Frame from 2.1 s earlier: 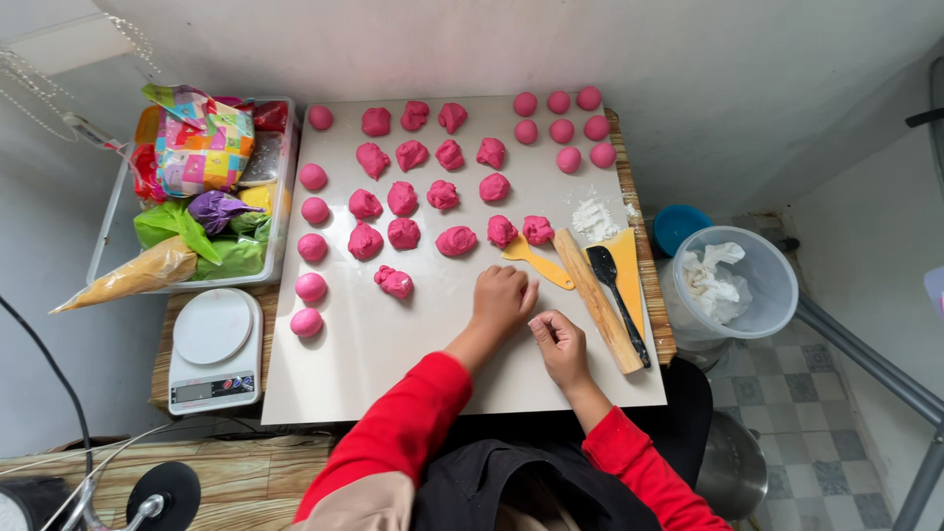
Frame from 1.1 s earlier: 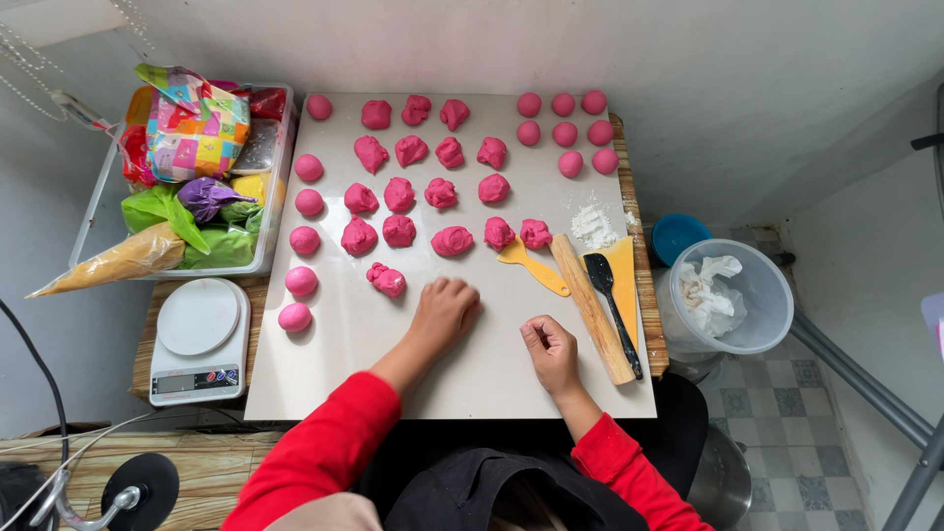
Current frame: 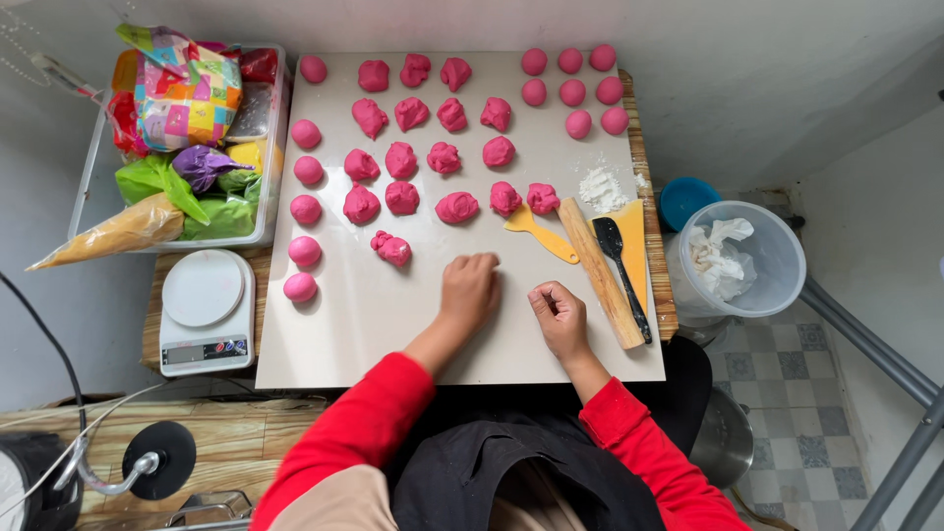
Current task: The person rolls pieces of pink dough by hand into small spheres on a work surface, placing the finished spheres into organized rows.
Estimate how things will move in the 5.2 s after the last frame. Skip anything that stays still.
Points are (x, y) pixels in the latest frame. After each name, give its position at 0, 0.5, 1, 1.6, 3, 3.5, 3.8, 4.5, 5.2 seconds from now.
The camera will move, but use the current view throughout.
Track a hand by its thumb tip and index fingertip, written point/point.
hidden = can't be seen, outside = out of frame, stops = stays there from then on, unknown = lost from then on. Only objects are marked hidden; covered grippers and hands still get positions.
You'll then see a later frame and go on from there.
pink dough ball: hidden hidden hidden (462, 276) hidden (440, 307) hidden hidden hidden
left hand: (494, 278)/(495, 266) (491, 262)/(488, 248) (478, 258)/(474, 226) (482, 282)/(470, 234) (472, 260)/(457, 222) (460, 320)/(444, 283) (514, 273)/(500, 240) (507, 267)/(495, 235) (497, 282)/(478, 249)

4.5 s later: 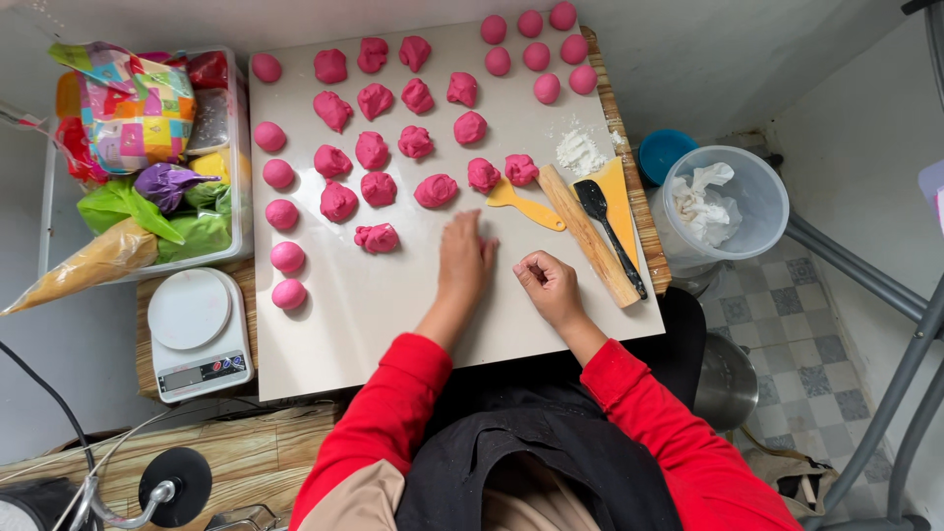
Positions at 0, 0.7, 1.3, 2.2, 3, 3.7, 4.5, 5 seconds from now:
pink dough ball: hidden hidden (454, 278) hidden (511, 271) (509, 287) (507, 91) hidden
left hand: (494, 243)/(478, 212) (486, 259)/(462, 228) (466, 298)/(420, 239) (402, 284)/(372, 245) (403, 276)/(371, 241) (403, 277)/(371, 244) (401, 271)/(377, 237) (391, 267)/(376, 237)
right hand: (518, 266)/(522, 273) (517, 269)/(520, 274) (486, 270)/(491, 264) (435, 267)/(455, 269) (489, 270)/(501, 268) (502, 307)/(502, 252) (498, 103)/(501, 70) (452, 77)/(447, 61)

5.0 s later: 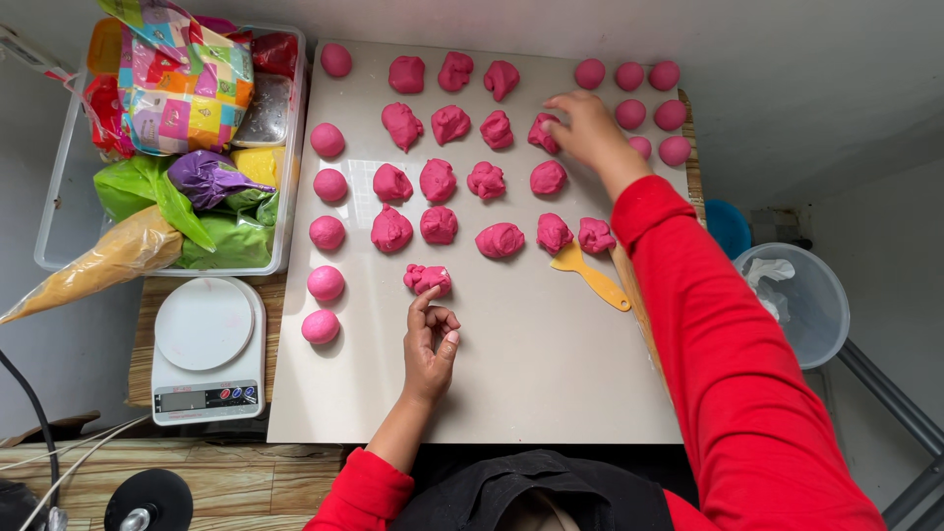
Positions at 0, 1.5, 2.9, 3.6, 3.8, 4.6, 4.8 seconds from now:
pink dough piece: (544, 133) hidden hidden (519, 360) (516, 365) (506, 378) (504, 382)
left hand: (453, 333)/(438, 291) (573, 327)/(551, 330) (561, 348)/(542, 320) (538, 367)/(531, 334) (572, 333)/(563, 292) (550, 352)/(551, 311) (520, 392)/(525, 353)
right hand: (547, 123)/(544, 104) (604, 357)/(600, 344) (595, 342)/(595, 339) (599, 338)/(597, 338) (598, 337)/(597, 338) (592, 336)/(591, 340) (591, 334)/(590, 337)

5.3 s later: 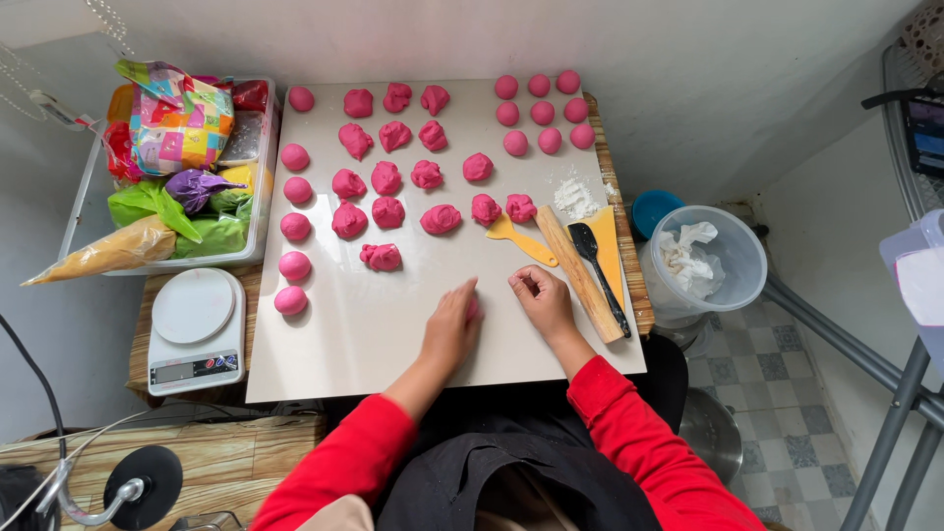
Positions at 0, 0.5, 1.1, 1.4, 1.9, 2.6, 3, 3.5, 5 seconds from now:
pink dough piece: (474, 310) (458, 297) (440, 282) hidden hidden hidden (441, 311) (458, 342) hidden
left hand: (479, 315)/(474, 280) (481, 281)/(458, 243) (457, 280)/(437, 245) (474, 322)/(477, 293) (454, 258)/(436, 225) (487, 278)/(462, 247) (458, 316)/(429, 273) (469, 346)/(467, 314) (479, 277)/(464, 244)

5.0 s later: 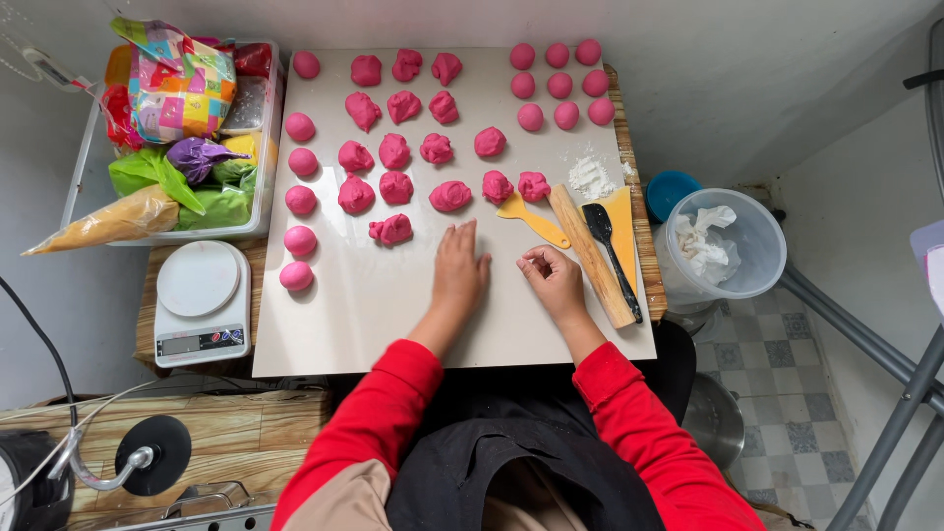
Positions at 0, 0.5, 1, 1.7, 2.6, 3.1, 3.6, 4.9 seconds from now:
pink dough piece: hidden hidden (452, 277) hidden (471, 316) (483, 313) hidden (459, 310)
left hand: (487, 257)/(474, 222) (470, 262)/(448, 219) (465, 277)/(445, 235) (478, 266)/(452, 225) (479, 324)/(469, 278) (491, 318)/(474, 272) (501, 303)/(481, 258) (479, 318)/(437, 267)

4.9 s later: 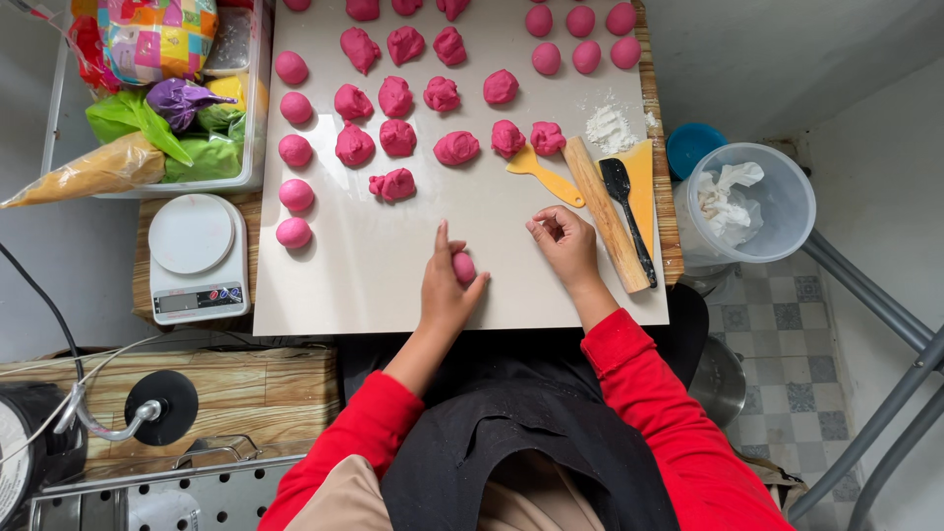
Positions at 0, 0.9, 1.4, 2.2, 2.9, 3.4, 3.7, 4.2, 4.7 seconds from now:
pink dough piece: (463, 268) (455, 231) outside stops
pink dough piece: (453, 6) (453, 6) (453, 6) outside (440, 263) (442, 257) (443, 253) (445, 246) (463, 262)
left hand: (484, 278)/(440, 223) (457, 242)/(458, 181) outside outside (463, 267)/(435, 251) (497, 246)/(484, 252) (483, 206)/(463, 190) (464, 245)/(449, 212) (473, 261)/(471, 231)
right hand: (532, 223)/(536, 223) (524, 224)/(530, 218) (536, 201)/(544, 199) (540, 200)/(546, 200) (533, 214)/(538, 212) stops

